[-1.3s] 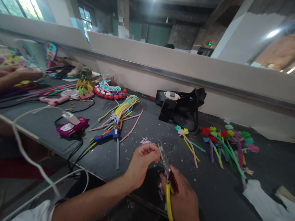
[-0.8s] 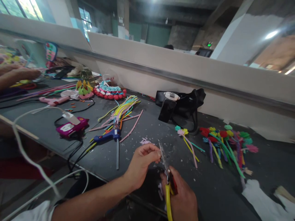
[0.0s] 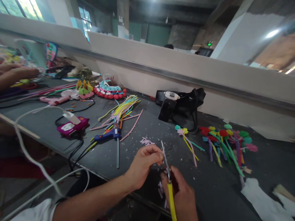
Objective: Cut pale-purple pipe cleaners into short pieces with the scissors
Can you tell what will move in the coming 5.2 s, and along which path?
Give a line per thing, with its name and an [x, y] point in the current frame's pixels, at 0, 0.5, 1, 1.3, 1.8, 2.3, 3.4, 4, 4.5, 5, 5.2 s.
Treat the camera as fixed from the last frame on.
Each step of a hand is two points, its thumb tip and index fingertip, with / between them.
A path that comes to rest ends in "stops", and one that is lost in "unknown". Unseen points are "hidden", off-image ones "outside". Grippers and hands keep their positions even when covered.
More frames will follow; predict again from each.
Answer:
scissors with yellow and red handles: [169, 179] [172, 181] [194, 178] [195, 181] [196, 180] [170, 185] stops
short pale-purple pipe cleaner piece: [164, 155] [168, 158] [173, 169] [170, 165] [166, 159] [162, 152] [162, 152] [160, 150] stops
left hand: [165, 156]/[163, 158] [169, 163]/[168, 164] [174, 173]/[173, 173] [178, 182]/[174, 182] [172, 178]/[171, 180] [163, 158]/[161, 158] [164, 159]/[161, 159] [162, 155]/[159, 156] stops
right hand: [163, 176]/[165, 170] [165, 176]/[165, 173] [178, 171]/[182, 161] [179, 174]/[184, 164] [179, 171]/[185, 164] [163, 181]/[167, 170] [162, 182]/[165, 173] [162, 183]/[166, 173] [162, 183]/[164, 176] stops

